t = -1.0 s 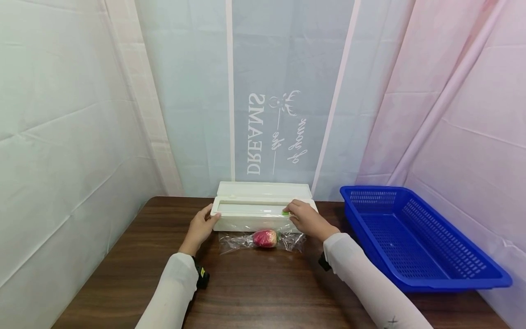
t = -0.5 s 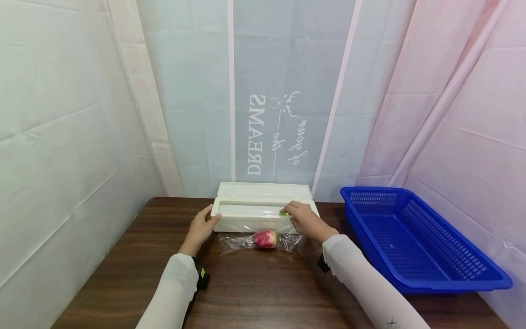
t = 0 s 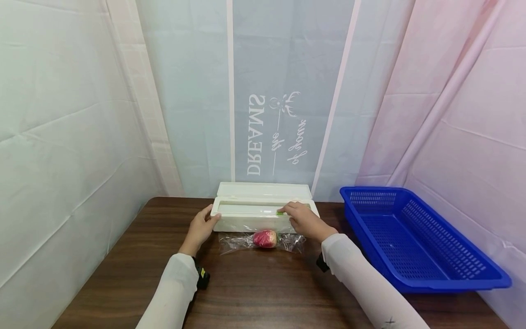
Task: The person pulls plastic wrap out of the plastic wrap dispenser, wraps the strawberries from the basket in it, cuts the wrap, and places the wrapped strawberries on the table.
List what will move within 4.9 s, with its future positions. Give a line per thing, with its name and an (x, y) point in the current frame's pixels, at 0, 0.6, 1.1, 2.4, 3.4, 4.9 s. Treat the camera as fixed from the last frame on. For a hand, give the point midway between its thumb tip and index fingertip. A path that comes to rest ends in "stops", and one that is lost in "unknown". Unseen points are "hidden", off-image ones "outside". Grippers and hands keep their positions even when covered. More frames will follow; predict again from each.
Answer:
right hand: (288, 217) (281, 217) (279, 217) (276, 217) (274, 217) (271, 217)

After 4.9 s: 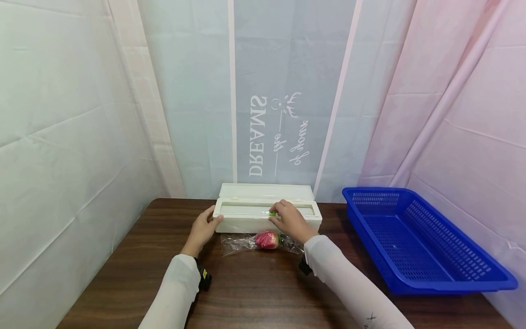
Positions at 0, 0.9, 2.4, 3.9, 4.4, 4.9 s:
green slide cutter: (273, 214) (269, 214) (261, 214) (257, 214) (255, 214) (251, 214)
right hand: (273, 218) (271, 218) (264, 216) (258, 217) stops

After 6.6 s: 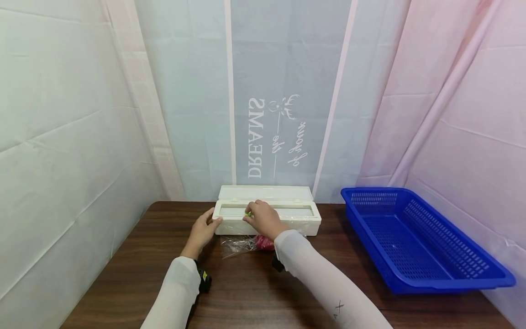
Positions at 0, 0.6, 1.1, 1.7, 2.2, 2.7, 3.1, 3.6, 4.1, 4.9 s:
green slide cutter: (248, 215) (244, 216) (241, 215) (239, 215) (237, 215) (237, 215) (237, 215) (237, 215) (235, 215) (230, 215)
right hand: (248, 218) (245, 218) (244, 219) (243, 218) (242, 218) (241, 217) (239, 217) (237, 219) stops

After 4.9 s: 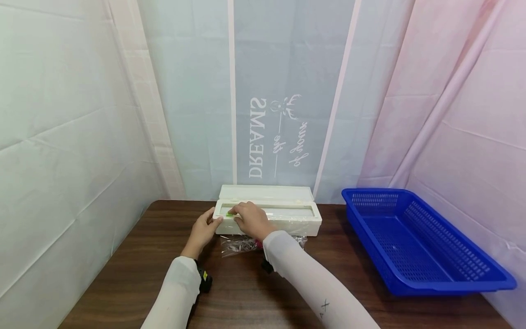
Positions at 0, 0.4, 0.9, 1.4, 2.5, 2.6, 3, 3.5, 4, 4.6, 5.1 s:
green slide cutter: (230, 215) (230, 215) (230, 214) (227, 214) (220, 215) stops
left hand: (221, 213) (221, 213) (220, 213) (220, 213) (220, 214) (220, 214) (219, 214) (219, 213) (221, 212) (238, 218) (253, 231)
right hand: (234, 218) (233, 215) (232, 215) (229, 216) (222, 216) (220, 216) (220, 214) (236, 210) (256, 210) (270, 222) (273, 239)

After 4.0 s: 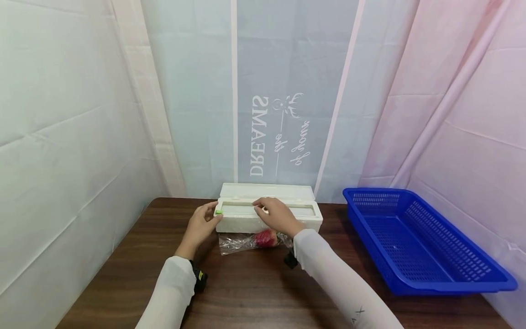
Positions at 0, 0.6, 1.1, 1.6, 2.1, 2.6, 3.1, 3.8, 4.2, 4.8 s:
strawberry in clear plastic wrap: (266, 239) (266, 239) (266, 238) (266, 238) (267, 240) (268, 247) (270, 256) stops
left hand: (222, 210) (239, 216) (254, 230) (264, 237) (266, 242) (266, 251) (266, 261) (276, 260) (276, 256) (272, 252)
right hand: (257, 208) (271, 220) (274, 238) (275, 240) (273, 242) (276, 249) (279, 258) (278, 258) (277, 253) (276, 260)

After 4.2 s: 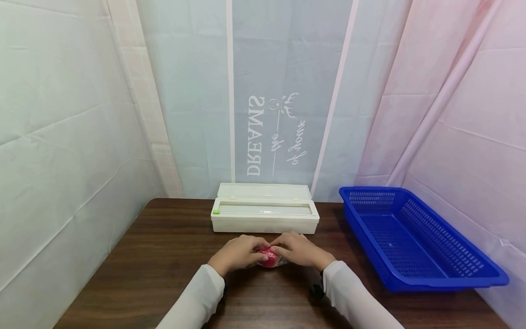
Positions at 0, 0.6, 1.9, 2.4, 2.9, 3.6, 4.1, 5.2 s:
strawberry in clear plastic wrap: (269, 257) (268, 254) (266, 249) (265, 249) (266, 250) (267, 236) (268, 226) (271, 220)
left hand: (273, 255) (269, 251) (270, 250) (268, 252) (269, 252) (271, 239) (272, 230) (275, 221)
right hand: (274, 252) (273, 258) (271, 249) (271, 249) (272, 251) (282, 240) (281, 231) (279, 223)

